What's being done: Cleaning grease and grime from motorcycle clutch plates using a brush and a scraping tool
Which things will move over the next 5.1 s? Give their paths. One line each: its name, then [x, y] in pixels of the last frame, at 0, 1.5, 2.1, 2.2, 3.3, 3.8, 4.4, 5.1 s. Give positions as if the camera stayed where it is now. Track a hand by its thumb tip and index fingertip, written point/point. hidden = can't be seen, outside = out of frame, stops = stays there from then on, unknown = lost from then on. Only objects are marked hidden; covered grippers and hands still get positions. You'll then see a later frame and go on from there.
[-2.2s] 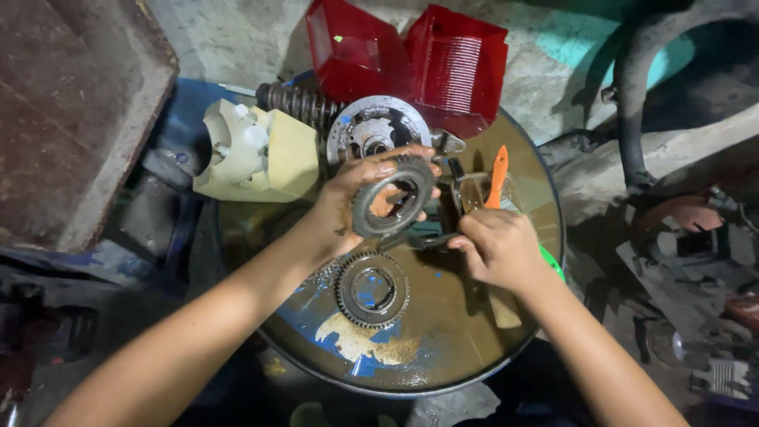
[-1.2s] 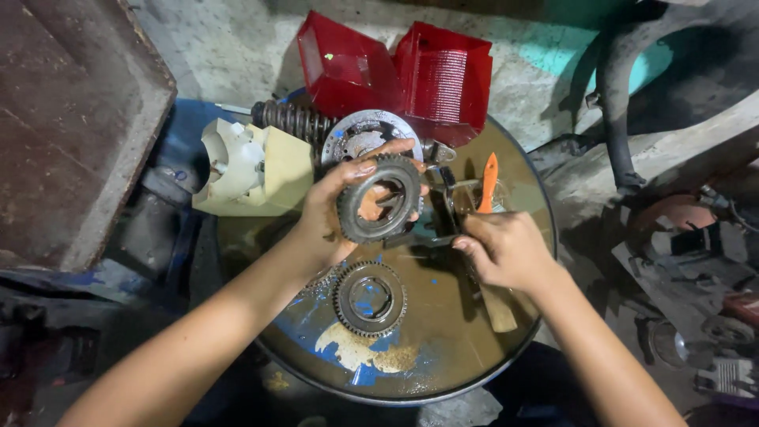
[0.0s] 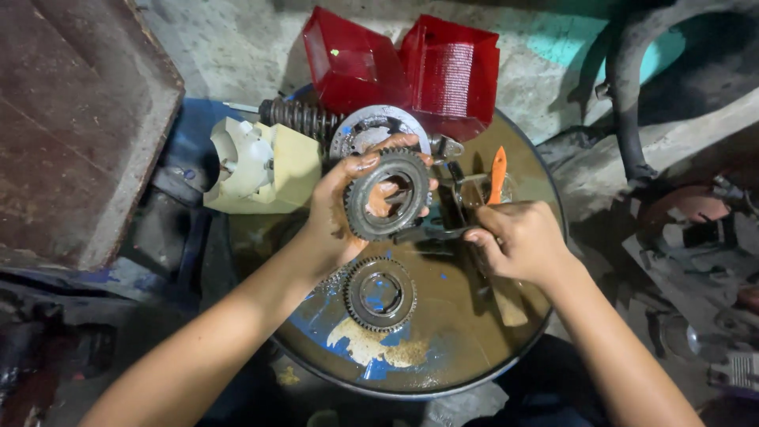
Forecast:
toothed metal ring gear: [388, 195] [386, 204] [388, 201] [389, 201] [382, 188] [381, 199] [366, 203] [371, 197]
black wire brush: [445, 235] [422, 255] [439, 249] [441, 249] [437, 239] [440, 244] [454, 243] [457, 239]
left hand: [372, 161]/[414, 139] [378, 175]/[414, 158] [372, 170]/[414, 151] [372, 169]/[414, 151] [382, 169]/[399, 139] [378, 179]/[397, 147] [343, 180]/[384, 153] [340, 174]/[380, 145]
right hand: [470, 236]/[492, 237] [440, 258]/[464, 250] [463, 249]/[485, 245] [466, 248]/[488, 245] [463, 237]/[480, 231] [464, 245]/[480, 239] [477, 246]/[498, 246] [478, 241]/[494, 251]

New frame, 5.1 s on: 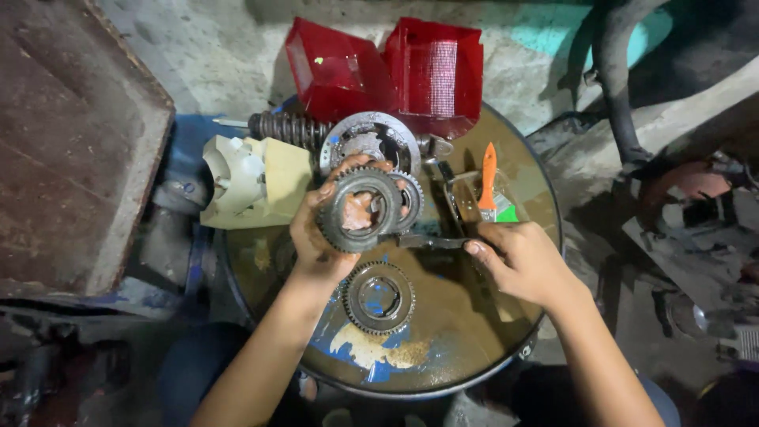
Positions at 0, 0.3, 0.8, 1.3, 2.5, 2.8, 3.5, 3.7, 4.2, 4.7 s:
toothed metal ring gear: [361, 210] [359, 206] [363, 204] [373, 195] [378, 208] [378, 208] [374, 210] [374, 210] [380, 218] [381, 219]
black wire brush: [449, 243] [454, 243] [441, 237] [449, 249] [440, 242] [447, 242] [437, 257] [443, 250] [421, 265] [431, 267]
left hand: [328, 191]/[366, 157] [326, 186]/[366, 153] [344, 180]/[373, 153] [337, 175]/[383, 149] [343, 190]/[390, 163] [349, 190]/[394, 165] [340, 188]/[388, 164] [338, 191]/[387, 166] [357, 199]/[397, 170] [356, 201]/[398, 173]
right hand: [470, 244]/[487, 252] [473, 245]/[494, 254] [466, 247]/[481, 236] [470, 246]/[490, 249] [458, 240]/[488, 250] [467, 241]/[496, 254] [450, 257]/[483, 266] [460, 248]/[492, 260] [432, 265]/[460, 268] [448, 266]/[474, 263]

